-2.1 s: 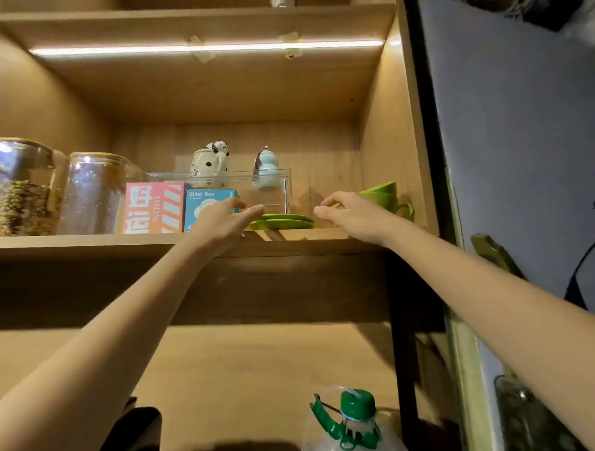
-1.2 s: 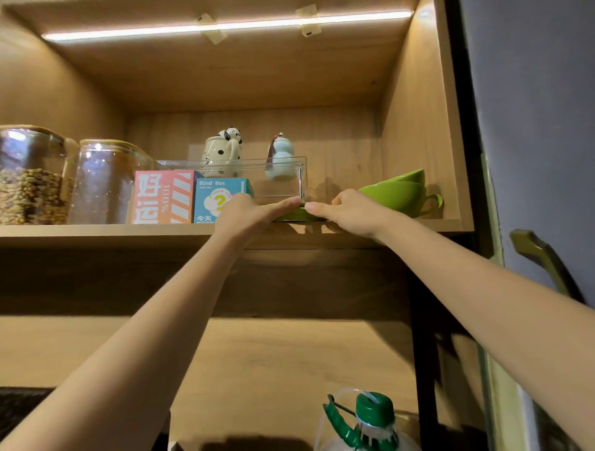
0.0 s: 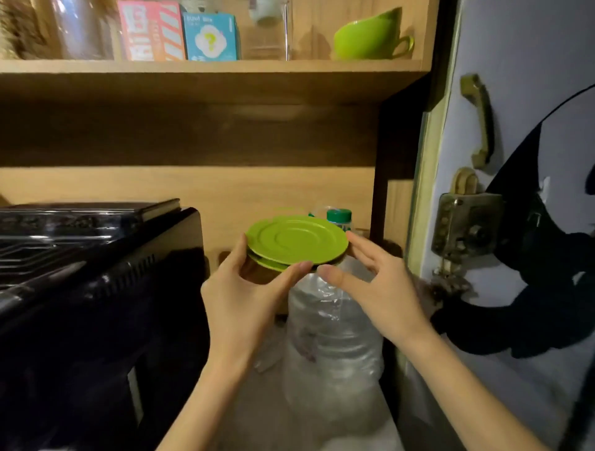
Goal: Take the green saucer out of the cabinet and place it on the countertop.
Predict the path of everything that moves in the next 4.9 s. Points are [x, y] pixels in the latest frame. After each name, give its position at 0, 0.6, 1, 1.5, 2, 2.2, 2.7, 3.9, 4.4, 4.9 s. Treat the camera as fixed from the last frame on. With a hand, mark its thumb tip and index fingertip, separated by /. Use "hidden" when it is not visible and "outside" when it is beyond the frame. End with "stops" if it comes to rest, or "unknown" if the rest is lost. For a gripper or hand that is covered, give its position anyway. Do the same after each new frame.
green saucer: [297, 239] [271, 433] outside outside outside outside outside outside outside outside
green saucer: [290, 259] outside outside outside outside stops
left hand: [315, 265]/[276, 228] outside/[233, 426] outside outside outside outside outside outside outside outside
right hand: [319, 275]/[331, 220] outside/[309, 415] outside outside outside outside outside/[292, 450] outside outside outside

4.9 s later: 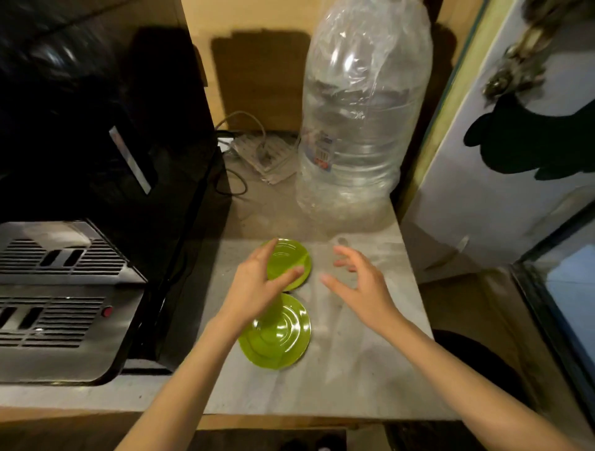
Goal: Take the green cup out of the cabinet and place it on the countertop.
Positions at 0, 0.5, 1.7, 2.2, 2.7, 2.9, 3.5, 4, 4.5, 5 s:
green cup: hidden hidden hidden hidden hidden hidden outside [364, 202] [351, 271] [348, 276]
green cup: hidden hidden outside hidden hidden hidden [419, 23] [352, 237] [345, 297] [342, 303]
left hand: [302, 269]/[279, 234] outside unknown
right hand: [320, 277]/[332, 246] outside unknown

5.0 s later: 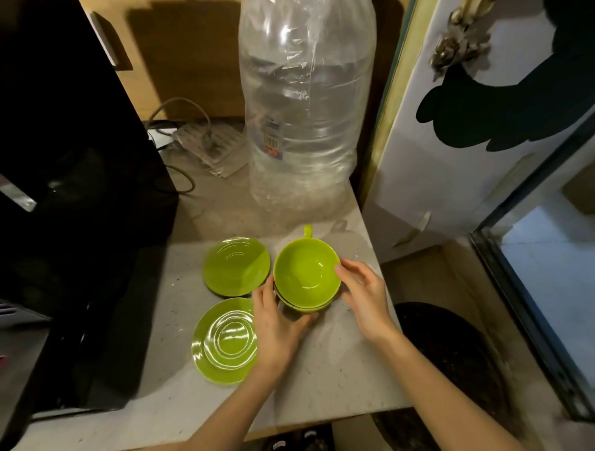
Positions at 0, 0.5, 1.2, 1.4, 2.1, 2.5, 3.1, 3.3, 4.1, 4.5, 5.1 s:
green cup: [307, 272] [307, 271] [284, 249] [252, 241] [235, 249] [236, 250] [231, 255] stops
green cup: [306, 299] [310, 284] [310, 284] [310, 284] [310, 284] [310, 284] [307, 281] [307, 280] [262, 297] [232, 325] [231, 328]
left hand: [319, 316]/[275, 271] [327, 304]/[273, 248] [310, 279]/[246, 223] [271, 269]/[218, 212] [253, 276]/[207, 221] [254, 278]/[210, 223] [322, 312]/[274, 261] [323, 317]/[278, 266] [275, 348]/[224, 289] [235, 379]/[194, 318] [232, 379]/[191, 318]
right hand: [334, 268]/[334, 261] [344, 240]/[335, 245] [316, 214]/[303, 222] [284, 211]/[273, 226] [258, 226]/[263, 247] [260, 231]/[259, 246] [328, 245]/[322, 252] [337, 256]/[334, 261] [299, 273]/[297, 272] [268, 303]/[267, 300] [266, 308]/[266, 302]

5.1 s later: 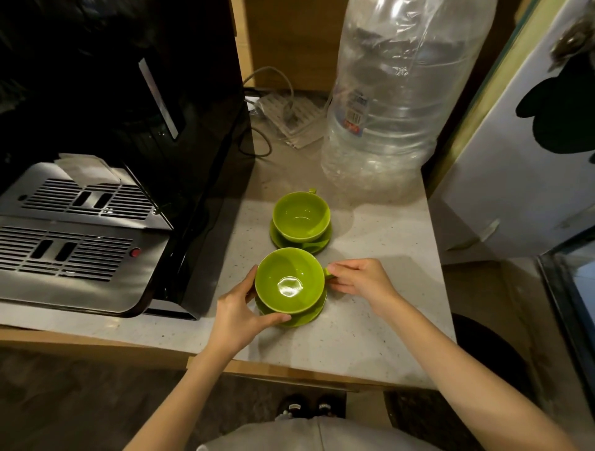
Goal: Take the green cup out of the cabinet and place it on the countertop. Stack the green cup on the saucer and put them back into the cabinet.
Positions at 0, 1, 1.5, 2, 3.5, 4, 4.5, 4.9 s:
green saucer: [291, 301] [291, 299] [296, 298] [339, 257] hidden hidden hidden hidden
green cup: [290, 280] [291, 280] [297, 279] [341, 233] hidden hidden hidden hidden
left hand: [290, 320]/[263, 260] [252, 292]/[256, 294] [262, 297]/[261, 296] [304, 253]/[303, 252] unknown
right hand: [327, 269]/[325, 265] [325, 290]/[322, 288] [326, 293]/[326, 288] [378, 251]/[380, 248] unknown

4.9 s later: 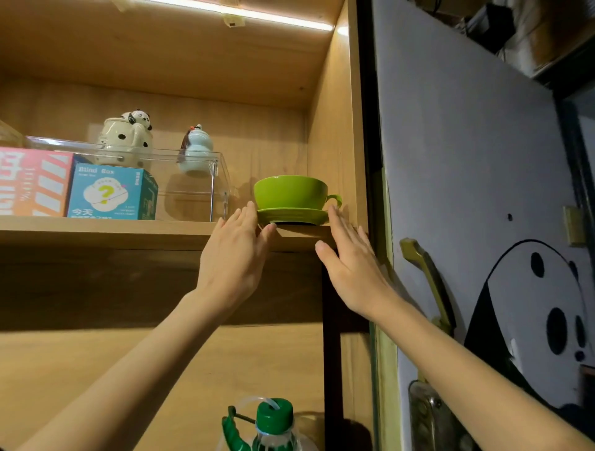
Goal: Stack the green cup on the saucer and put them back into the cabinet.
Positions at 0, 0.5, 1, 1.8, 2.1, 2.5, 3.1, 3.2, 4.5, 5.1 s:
green saucer: hidden hidden hidden hidden hidden hidden hidden hidden [148, 406] [187, 187]
green cup: hidden hidden hidden hidden hidden hidden hidden hidden [175, 326] [194, 157]
green cup: [290, 192] [294, 198] [295, 197] hidden hidden hidden hidden hidden [263, 184] [263, 184]
left hand: [273, 223]/[257, 204] [287, 230]/[261, 206] [286, 237]/[258, 201] outside unknown
right hand: [319, 236]/[328, 198] [317, 237]/[329, 201] [316, 237]/[331, 203] outside outside unknown

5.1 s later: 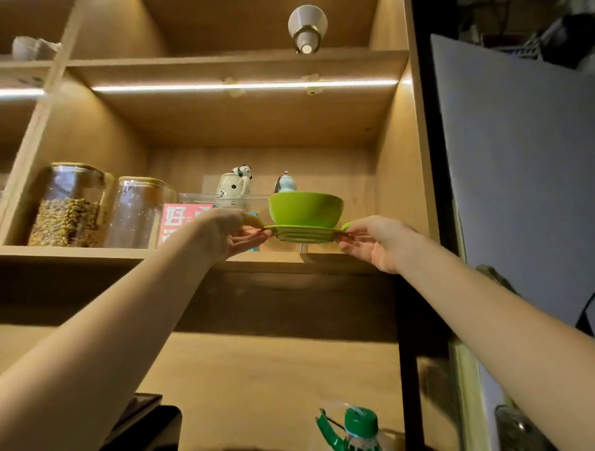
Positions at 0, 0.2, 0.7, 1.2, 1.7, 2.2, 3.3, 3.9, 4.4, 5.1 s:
green saucer: [305, 233] [305, 237] [300, 245] [299, 246] [301, 247] [298, 248] stops
green cup: [305, 210] [304, 217] [300, 226] [299, 227] [301, 228] [299, 231] [290, 233] [293, 233] [299, 234] [299, 234]
green cup: [348, 226] [348, 226] [348, 226] [348, 226] [348, 226] [348, 226] [348, 226] [348, 226] [385, 234] [394, 238]
left hand: [268, 230]/[267, 235] [270, 236]/[269, 240] [269, 244]/[270, 248] [266, 237]/[261, 244] [319, 257]/[293, 223] [308, 262]/[281, 228] [289, 265]/[269, 236] [293, 266]/[268, 236] [366, 268]/[342, 230] [382, 267]/[353, 234]
right hand: [343, 235]/[343, 232] [341, 238]/[341, 236] [335, 245]/[330, 246] [342, 247]/[333, 245] [322, 275]/[328, 229] [317, 272]/[317, 232] [305, 273]/[302, 236] [310, 276]/[302, 238] [388, 258]/[394, 222] [407, 274]/[403, 237]

